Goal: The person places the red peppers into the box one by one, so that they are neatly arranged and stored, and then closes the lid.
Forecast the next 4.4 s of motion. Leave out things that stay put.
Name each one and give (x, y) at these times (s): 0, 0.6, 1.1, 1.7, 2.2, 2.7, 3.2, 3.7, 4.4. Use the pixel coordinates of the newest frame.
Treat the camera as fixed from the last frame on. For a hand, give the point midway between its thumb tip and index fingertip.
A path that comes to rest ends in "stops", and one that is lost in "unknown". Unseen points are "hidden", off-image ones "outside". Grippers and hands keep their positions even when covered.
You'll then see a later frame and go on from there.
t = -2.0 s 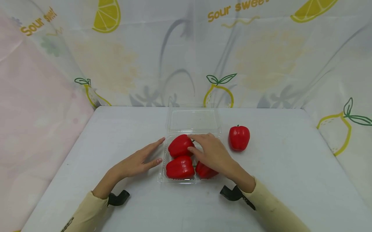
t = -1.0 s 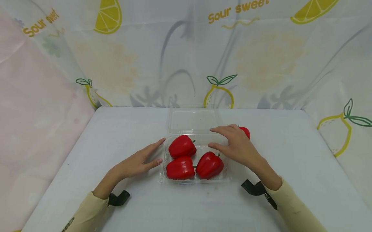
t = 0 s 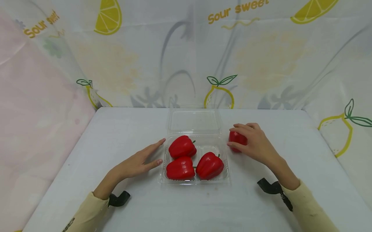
red bell pepper: (238, 139) (239, 139) (242, 141) (243, 142) (242, 142) (243, 140) (238, 135) (226, 133) (210, 139)
right hand: (228, 138) (232, 141) (237, 145) (240, 142) (240, 142) (241, 140) (236, 135) (223, 133) (207, 139)

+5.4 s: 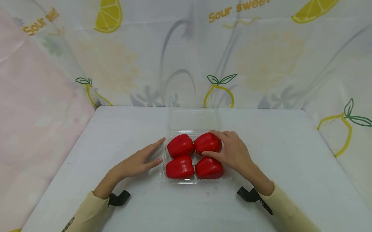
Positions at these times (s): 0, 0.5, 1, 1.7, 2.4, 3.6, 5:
clear plastic box with hinged lid: (195, 144) (195, 144) (195, 144) (195, 144) (195, 145) (195, 142) (196, 152)
left hand: (160, 151) (160, 151) (160, 151) (160, 132) (162, 125) (164, 119) (161, 137)
right hand: (204, 144) (204, 144) (210, 140) (220, 127) (221, 124) (222, 122) (226, 138)

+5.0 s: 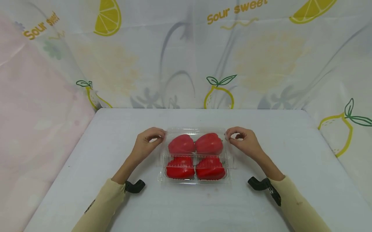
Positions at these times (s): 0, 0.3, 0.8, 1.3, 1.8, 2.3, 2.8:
left hand: (160, 138) (160, 141) (162, 149) (161, 154) (160, 161) (162, 168) (161, 168)
right hand: (226, 139) (226, 140) (227, 148) (227, 155) (228, 160) (228, 172) (227, 174)

